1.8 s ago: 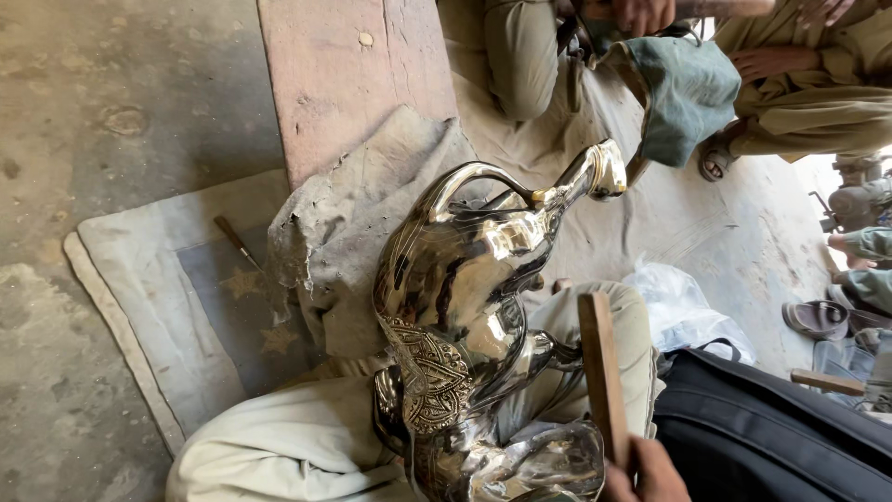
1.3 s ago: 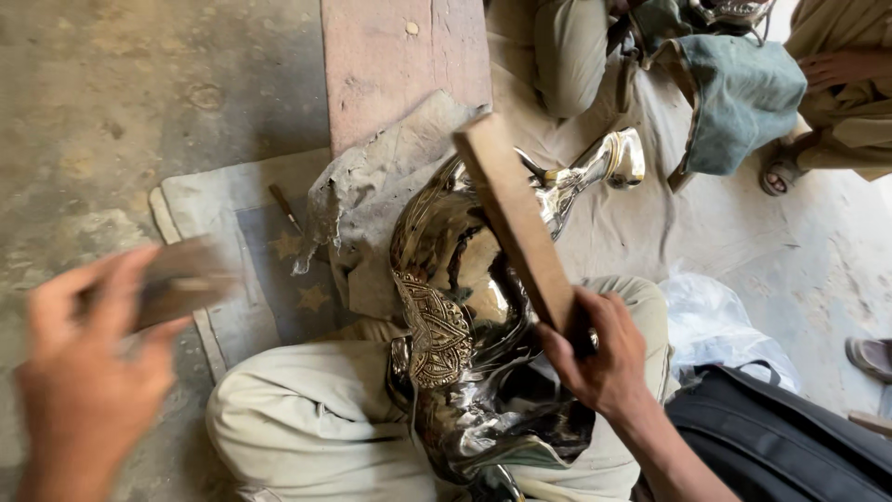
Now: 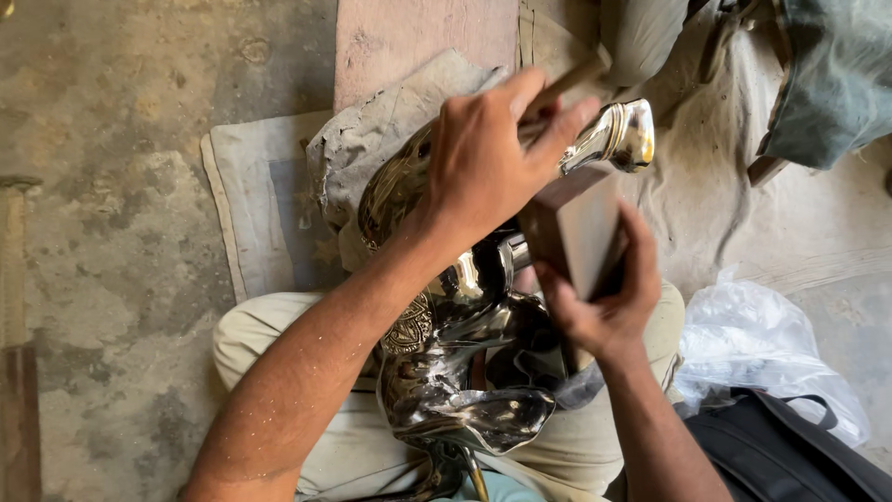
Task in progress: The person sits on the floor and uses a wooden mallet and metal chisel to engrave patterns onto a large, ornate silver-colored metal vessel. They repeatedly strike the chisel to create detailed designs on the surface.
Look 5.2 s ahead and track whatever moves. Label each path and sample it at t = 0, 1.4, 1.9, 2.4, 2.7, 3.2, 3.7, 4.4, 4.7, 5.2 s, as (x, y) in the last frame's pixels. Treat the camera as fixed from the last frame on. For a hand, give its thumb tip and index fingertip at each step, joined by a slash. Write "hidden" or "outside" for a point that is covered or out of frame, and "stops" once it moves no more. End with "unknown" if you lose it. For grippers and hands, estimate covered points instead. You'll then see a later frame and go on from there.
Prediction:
wooden mallet stick: (552, 272) (508, 244) (499, 224) (499, 214) (500, 210) (499, 216) (504, 228) (517, 240) (525, 238) (530, 238)
brown rectangular sharpening stone: (580, 231) (523, 243) (516, 242) (518, 242) (517, 236) (518, 233) (529, 241) (547, 251) (559, 250) (565, 249)
thin metal chisel: (564, 84) (579, 182) (582, 337) (564, 336) (566, 334) (567, 334) (579, 322) (611, 308) (622, 310) (625, 335)
left hand: (588, 107)/(551, 119) (551, 221)/(539, 158) (539, 218)/(534, 168) (541, 218)/(535, 176) (538, 208)/(529, 174) (533, 206)/(533, 169) (543, 209)/(549, 167) (561, 211)/(565, 167) (571, 215)/(577, 171) (582, 211)/(591, 174)
right hand: (549, 270)/(620, 203) (612, 162)/(662, 188) (584, 335)/(586, 302) (552, 338)/(563, 318) (561, 341)/(565, 318) (574, 330)/(569, 315) (583, 306)/(577, 293) (606, 292)/(603, 285) (612, 292)/(613, 285) (626, 295)/(630, 289)

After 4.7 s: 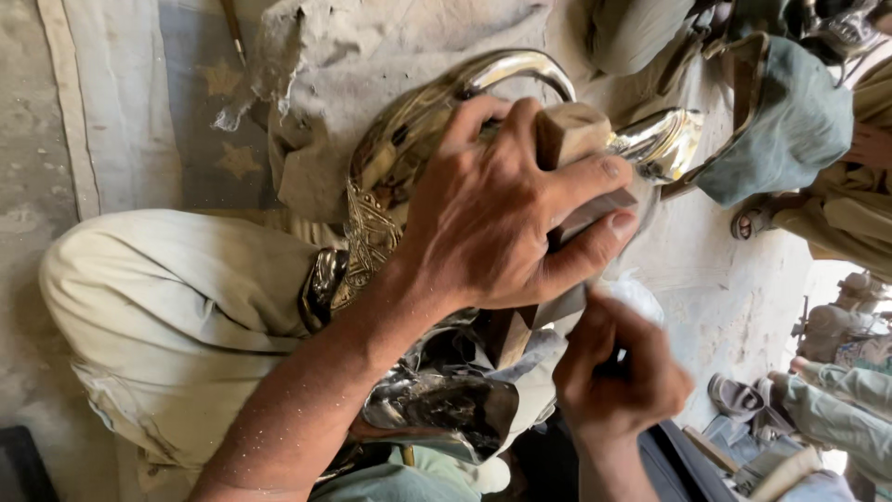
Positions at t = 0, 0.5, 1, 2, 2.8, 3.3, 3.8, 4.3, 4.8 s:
wooden mallet stick: (541, 234) (549, 237) (549, 237) (560, 232) (565, 239) (567, 237) (569, 236) (569, 232) (570, 240)
brown rectangular sharpening stone: (578, 259) (589, 261) (593, 263) (604, 262) (602, 266) (609, 264) (614, 264) (618, 266) (601, 266)
thin metal chisel: (604, 325) (598, 349) (633, 313) (651, 313) (617, 352) (661, 312) (625, 353) (669, 325) (659, 324)
left hand: (621, 230)/(617, 170) (645, 234)/(631, 179) (651, 240)/(633, 184) (659, 244)/(648, 164) (655, 245)/(645, 180) (665, 243)/(652, 168) (672, 247)/(659, 172) (681, 241)/(666, 168) (663, 244)/(654, 183)
right hand: (598, 305)/(600, 298) (610, 310)/(611, 303) (625, 304)/(622, 302) (638, 307)/(641, 300) (633, 313)/(632, 307) (648, 311)/(645, 307) (634, 312)/(639, 309) (654, 303)/(659, 301) (667, 317)/(668, 294)

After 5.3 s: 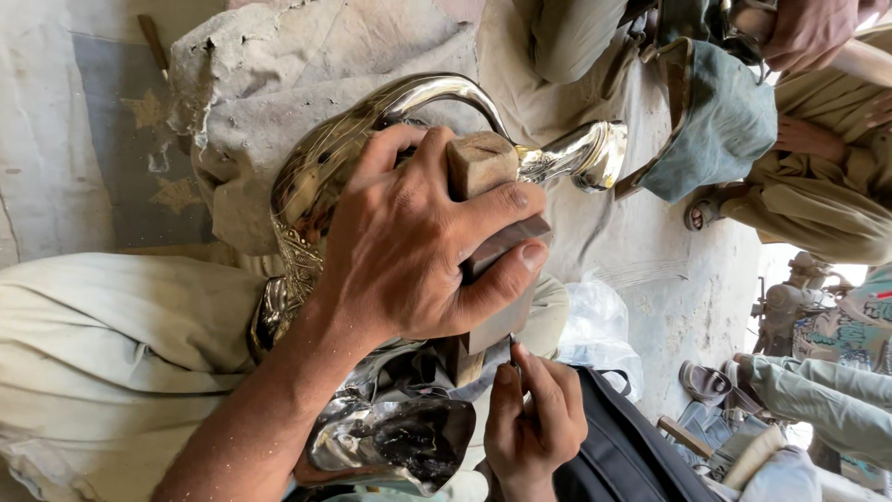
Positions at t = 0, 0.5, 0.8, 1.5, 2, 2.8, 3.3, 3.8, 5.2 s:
thin metal chisel: (520, 372) (528, 376) (532, 372) (552, 356) (563, 339) (553, 361) (563, 333) (538, 368) (569, 352)
right hand: (508, 366)/(523, 346) (529, 363)/(530, 349) (532, 342)/(536, 330) (549, 316)/(554, 309) (556, 314)/(559, 305) (548, 320)/(555, 313) (554, 311)/(555, 305) (543, 335)/(537, 323) (545, 361)/(568, 329)

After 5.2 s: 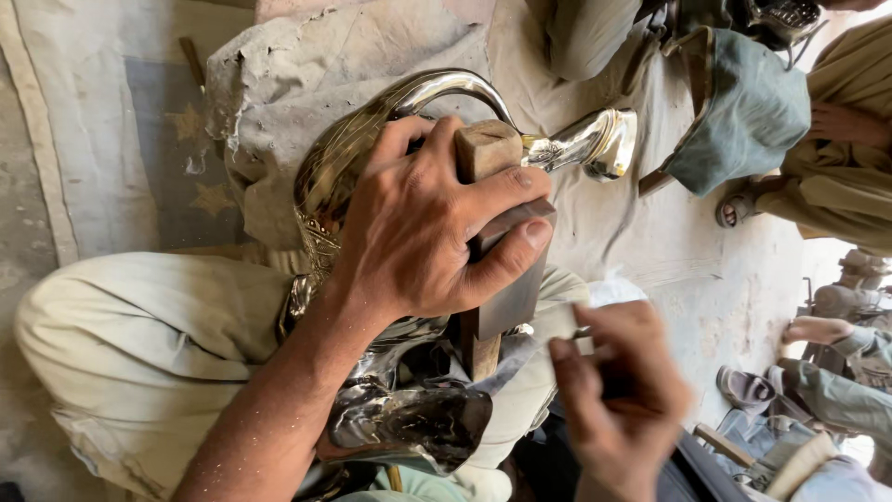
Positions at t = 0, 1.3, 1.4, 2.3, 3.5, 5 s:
thin metal chisel: (585, 342) (535, 362) (535, 358) (535, 348) (547, 334) (543, 350)
left hand: (542, 236)/(534, 186) (549, 241)/(544, 186) (548, 241)/(544, 186) (543, 218)/(544, 171) (543, 225)/(542, 175) (544, 233)/(541, 180)
right hand: (562, 350)/(585, 319) (528, 349)/(540, 333) (530, 346)/(541, 339) (532, 310)/(543, 300) (539, 301)/(542, 296) (533, 321)/(543, 312)

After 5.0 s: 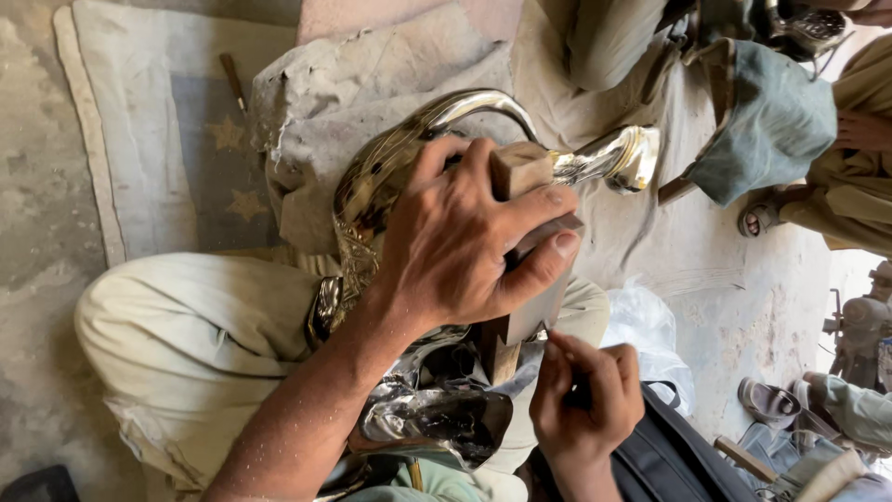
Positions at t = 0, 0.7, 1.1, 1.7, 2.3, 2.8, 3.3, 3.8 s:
thin metal chisel: (563, 358) (579, 341) (582, 325) (567, 356) (579, 304) (567, 355) (562, 364) (594, 334)
right hand: (554, 329)/(564, 322) (567, 314)/(572, 314) (568, 309)/(574, 306) (561, 321)/(567, 321) (576, 296)/(582, 295) (560, 322)/(565, 325) (557, 328)/(566, 324) (583, 299)/(586, 300)

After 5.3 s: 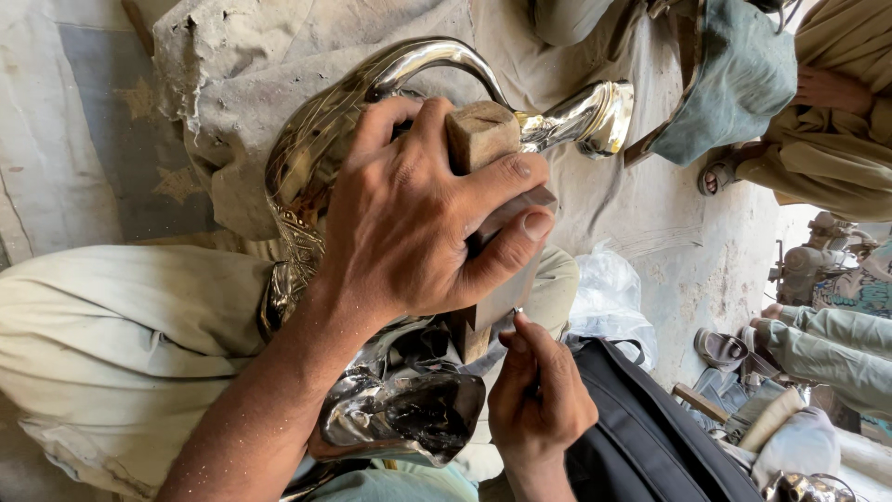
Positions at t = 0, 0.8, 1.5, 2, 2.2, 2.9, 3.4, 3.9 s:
wooden mallet stick: (475, 230) (486, 231) (500, 222) (493, 222) (498, 222) (500, 221) (488, 216) (471, 246)
brown rectangular sharpening stone: (505, 259) (507, 254) (512, 249) (513, 252) (514, 250) (517, 248) (510, 245) outside
thin metal chisel: (527, 349) (550, 308) (556, 314) (564, 291) (556, 316) (553, 319) (570, 263) (595, 339)
left hand: (545, 230)/(532, 172) (545, 224)/(537, 157) (546, 223)/(546, 154) (549, 222)/(544, 155) (547, 221)/(545, 156) (549, 219)/(547, 154) (543, 219)/(539, 158) outside
right hand: (526, 334)/(528, 316) (547, 283)/(547, 275) (554, 286)/(550, 277) (556, 281)/(555, 273) (556, 285)/(552, 278) (554, 282)/(549, 272) (561, 248)/(562, 245) (596, 333)/(605, 307)

